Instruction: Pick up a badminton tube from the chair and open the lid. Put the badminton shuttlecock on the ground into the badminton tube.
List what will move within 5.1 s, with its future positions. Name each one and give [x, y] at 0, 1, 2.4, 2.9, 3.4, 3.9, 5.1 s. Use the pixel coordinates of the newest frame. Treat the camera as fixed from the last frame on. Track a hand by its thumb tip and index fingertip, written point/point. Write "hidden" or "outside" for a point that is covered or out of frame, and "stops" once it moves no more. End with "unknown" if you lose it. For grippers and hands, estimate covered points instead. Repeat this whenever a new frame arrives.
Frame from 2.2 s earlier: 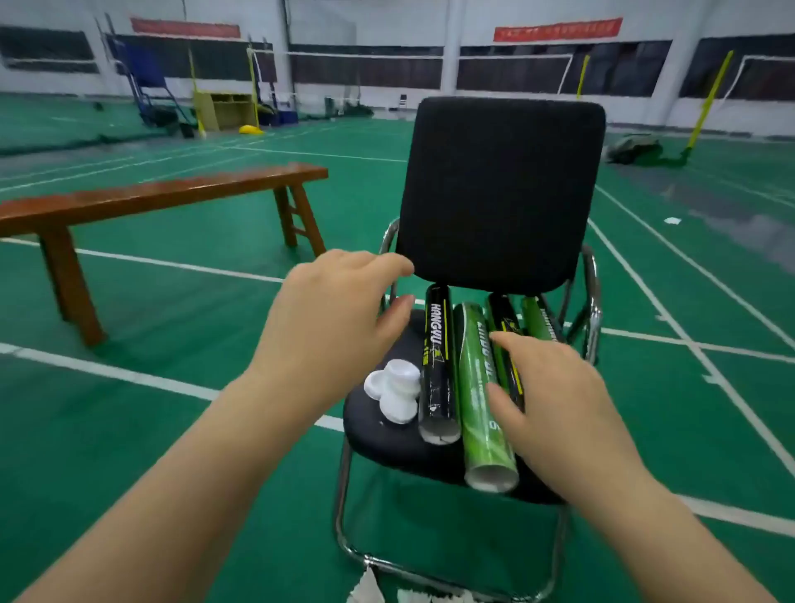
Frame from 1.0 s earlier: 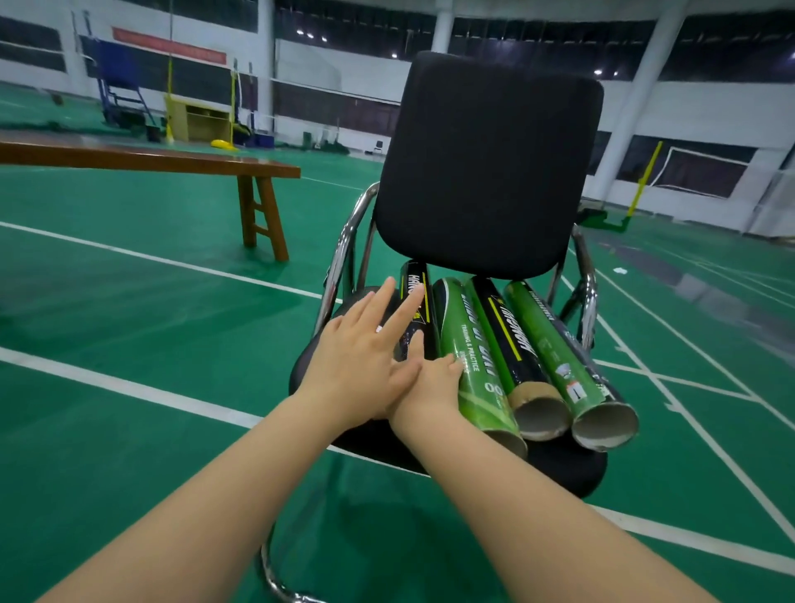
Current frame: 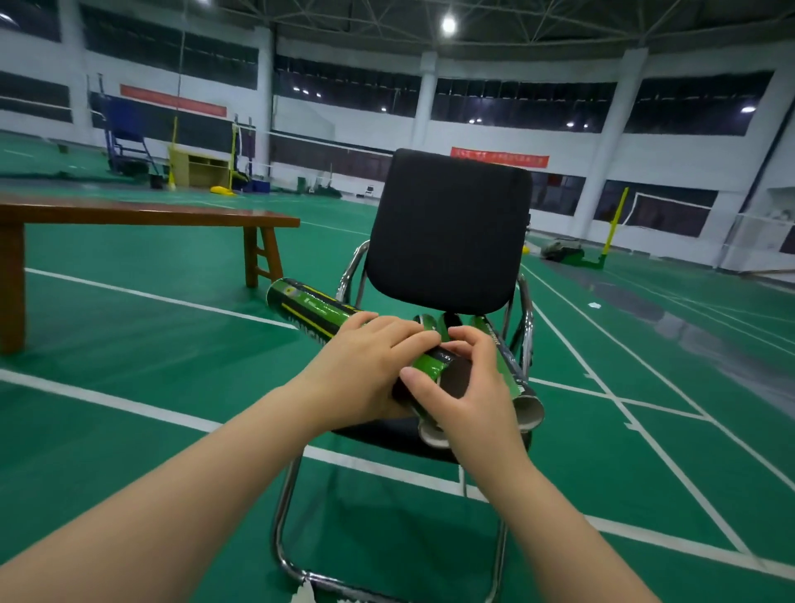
black and green shuttlecock tube: [342, 323] outside outside outside outside outside outside
left hand: [413, 404]/[436, 337] outside outside outside outside outside outside
right hand: [392, 374]/[436, 331] outside outside outside outside outside outside

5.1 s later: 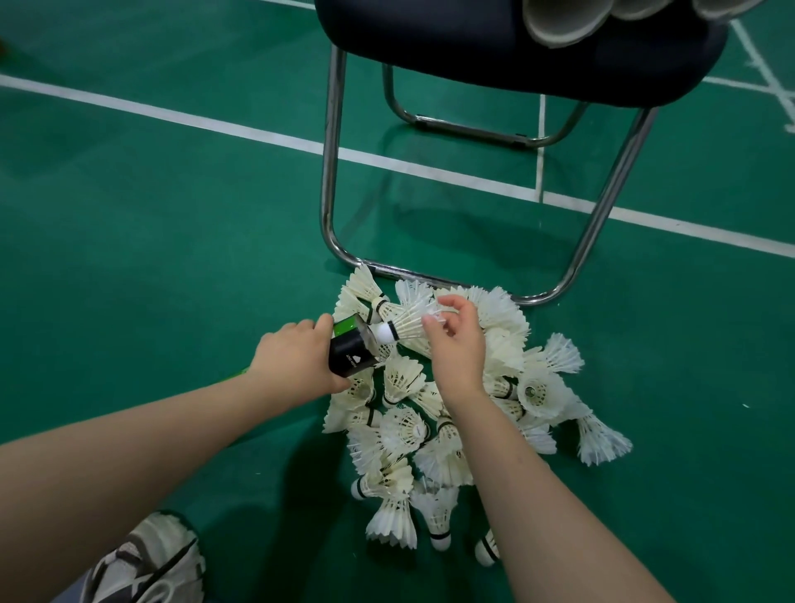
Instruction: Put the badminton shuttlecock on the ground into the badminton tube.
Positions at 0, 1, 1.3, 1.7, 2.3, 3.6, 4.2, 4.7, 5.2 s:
black and green shuttlecock tube: [348, 348] [214, 380] [209, 374] [235, 367] [264, 382] [388, 343] [424, 366] [441, 376] [455, 383]
white feather shuttlecock: hidden [373, 341] [378, 337] [387, 307] hidden hidden hidden hidden hidden
white feather shuttlecock: [540, 392] [540, 392] [540, 392] [540, 392] [540, 392] [530, 384] [527, 361] [507, 362] hidden
left hand: [353, 375]/[329, 333] [330, 377]/[307, 334] [323, 374]/[302, 322] [339, 374]/[318, 323] [390, 396]/[384, 330] [398, 370]/[379, 313] [430, 398]/[415, 337] [443, 409]/[426, 352] [454, 419]/[440, 357]
right hand: [424, 313]/[434, 299] [368, 358]/[371, 335] [386, 348]/[383, 354] [400, 305]/[397, 315] [367, 386]/[367, 382] [528, 385]/[546, 365] [515, 375]/[528, 370] [531, 365]/[526, 367] [495, 359]/[469, 378]

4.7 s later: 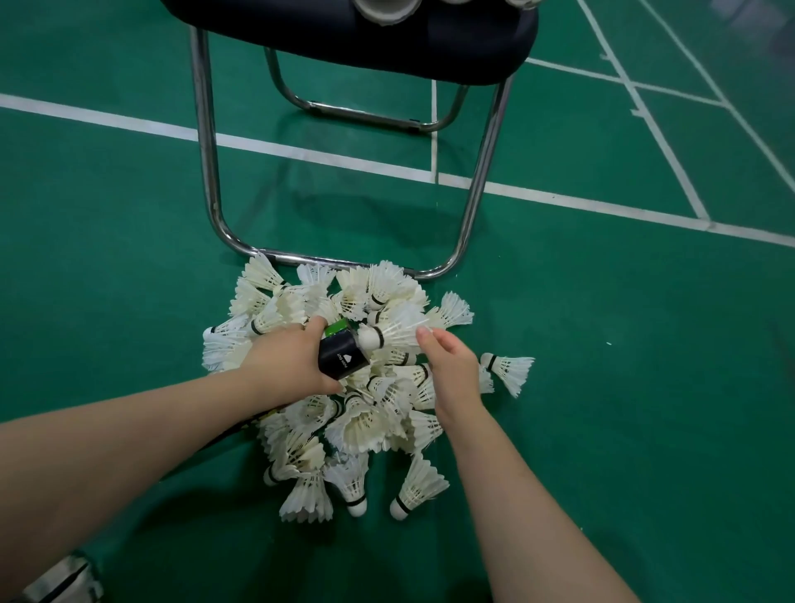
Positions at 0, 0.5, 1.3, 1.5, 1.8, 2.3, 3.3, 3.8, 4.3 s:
black and green shuttlecock tube: [339, 352] [350, 356] [347, 356] [339, 361] [337, 351] [336, 356] [338, 366] [380, 364] [380, 367]
left hand: [344, 383]/[324, 332] [351, 390]/[334, 333] [349, 388]/[333, 333] [342, 395]/[324, 341] [337, 386]/[319, 333] [339, 389]/[319, 337] [342, 392]/[327, 341] [390, 400]/[372, 334] [398, 396]/[383, 322]
right hand: [417, 329]/[412, 331] [377, 326]/[356, 347] [426, 341]/[412, 342] [393, 379]/[384, 377] [378, 387]/[381, 379] [369, 392]/[382, 399] [340, 353]/[331, 368] [415, 318]/[403, 340] [429, 396]/[447, 388]

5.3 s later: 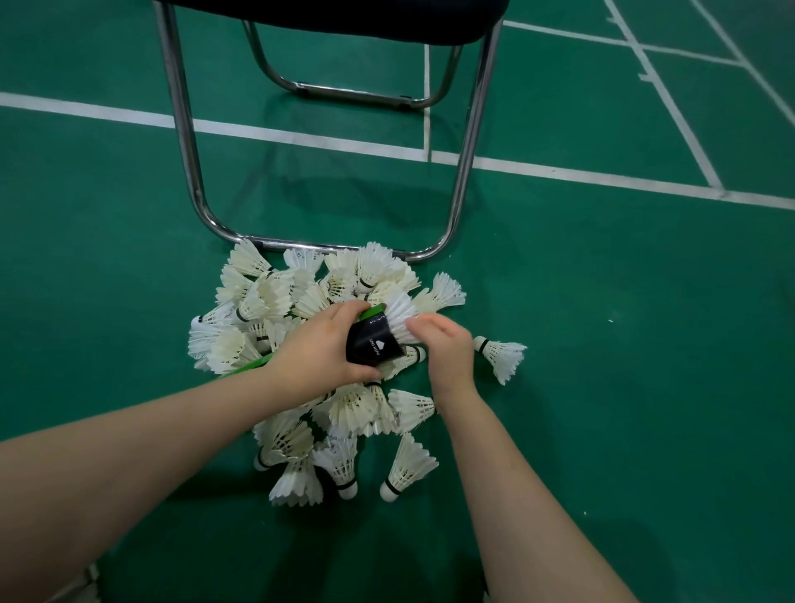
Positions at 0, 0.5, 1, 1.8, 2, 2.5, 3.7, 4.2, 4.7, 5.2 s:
black and green shuttlecock tube: [369, 339] [362, 345] [398, 340] [385, 333] [375, 334] [372, 336] [360, 354] [275, 373] [279, 375] [379, 339]
white feather shuttlecock: [456, 359] [456, 359] [456, 359] [463, 333] [455, 318] [425, 337] hidden hidden hidden hidden
white feather shuttlecock: [502, 357] [502, 357] [502, 357] [502, 357] [502, 357] [502, 357] [502, 357] [502, 357] [504, 355] [485, 325]
left hand: [386, 372]/[372, 297] [381, 385]/[371, 308] [414, 367]/[400, 297] [401, 361]/[385, 292] [392, 364]/[375, 292] [390, 368]/[375, 294] [377, 383]/[367, 315] [405, 381]/[395, 308] [417, 378]/[406, 308] [398, 368]/[383, 297]
right hand: [408, 322]/[402, 334] [337, 348]/[342, 354] [468, 348]/[475, 340] [475, 330]/[478, 326] [460, 310]/[460, 302] [407, 337]/[403, 306] [353, 387]/[358, 367] [406, 333]/[398, 334] [499, 349]/[535, 358] [496, 329]/[495, 326]

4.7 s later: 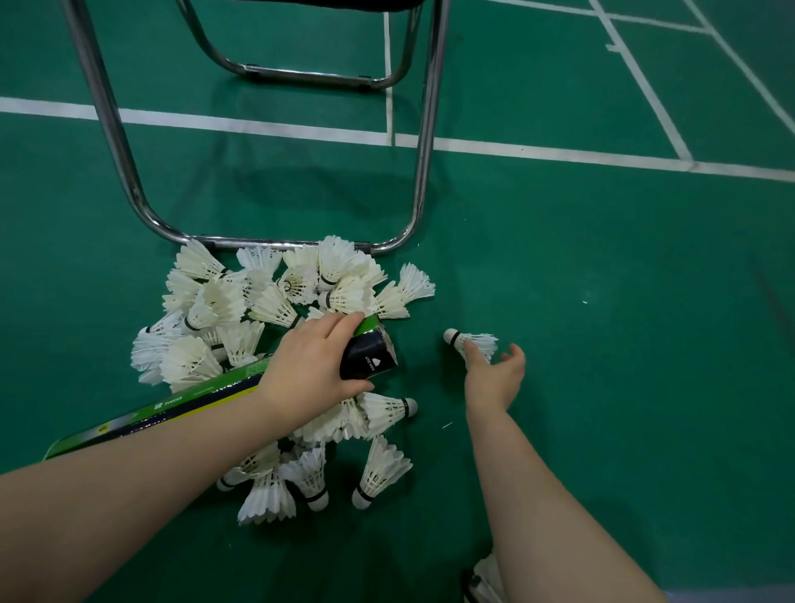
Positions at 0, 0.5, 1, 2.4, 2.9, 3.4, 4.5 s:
black and green shuttlecock tube: [224, 390] [334, 342] [279, 338] [335, 293] [315, 289] [270, 297] [267, 263]
white feather shuttlecock: [475, 346] [450, 317] [275, 320] hidden hidden hidden hidden
white feather shuttlecock: [415, 283] [415, 283] [415, 283] [415, 282] [418, 230] [280, 253] hidden
left hand: [378, 381]/[363, 306] [356, 372]/[337, 296] [306, 372]/[281, 288] [356, 316]/[330, 250] [336, 313]/[307, 250] [299, 324]/[261, 252] [289, 283]/[249, 216]
right hand: [468, 341]/[507, 347] [462, 321]/[460, 319] [293, 318]/[292, 327] [397, 283]/[429, 267] [432, 220]/[430, 229] [289, 247]/[285, 259] [326, 262]/[323, 264]

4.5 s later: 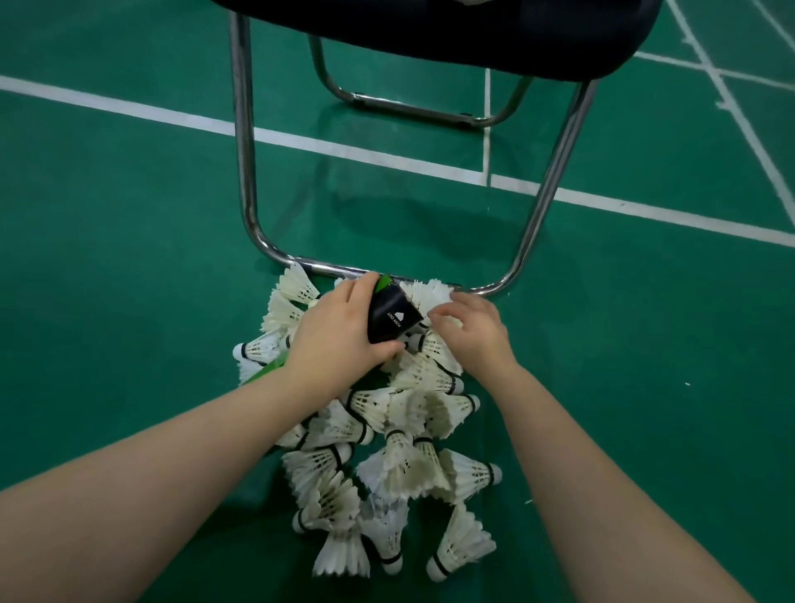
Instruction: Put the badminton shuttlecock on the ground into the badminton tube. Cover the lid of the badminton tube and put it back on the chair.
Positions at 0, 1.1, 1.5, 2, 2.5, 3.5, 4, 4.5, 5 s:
black and green shuttlecock tube: [390, 312] [367, 331] [349, 361] [184, 481] [154, 168] [211, 73] [215, 99] [205, 112] [108, 142]
white feather shuttlecock: [431, 298] [388, 288] [369, 312] hidden hidden hidden hidden hidden hidden
left hand: [409, 336]/[379, 262] [389, 361]/[357, 276] [378, 389]/[344, 288] [345, 379]/[312, 226] outside outside outside outside outside
right hand: [435, 311]/[428, 310] [385, 295]/[383, 293] [336, 416]/[338, 401] [269, 355]/[299, 365] outside outside outside outside outside

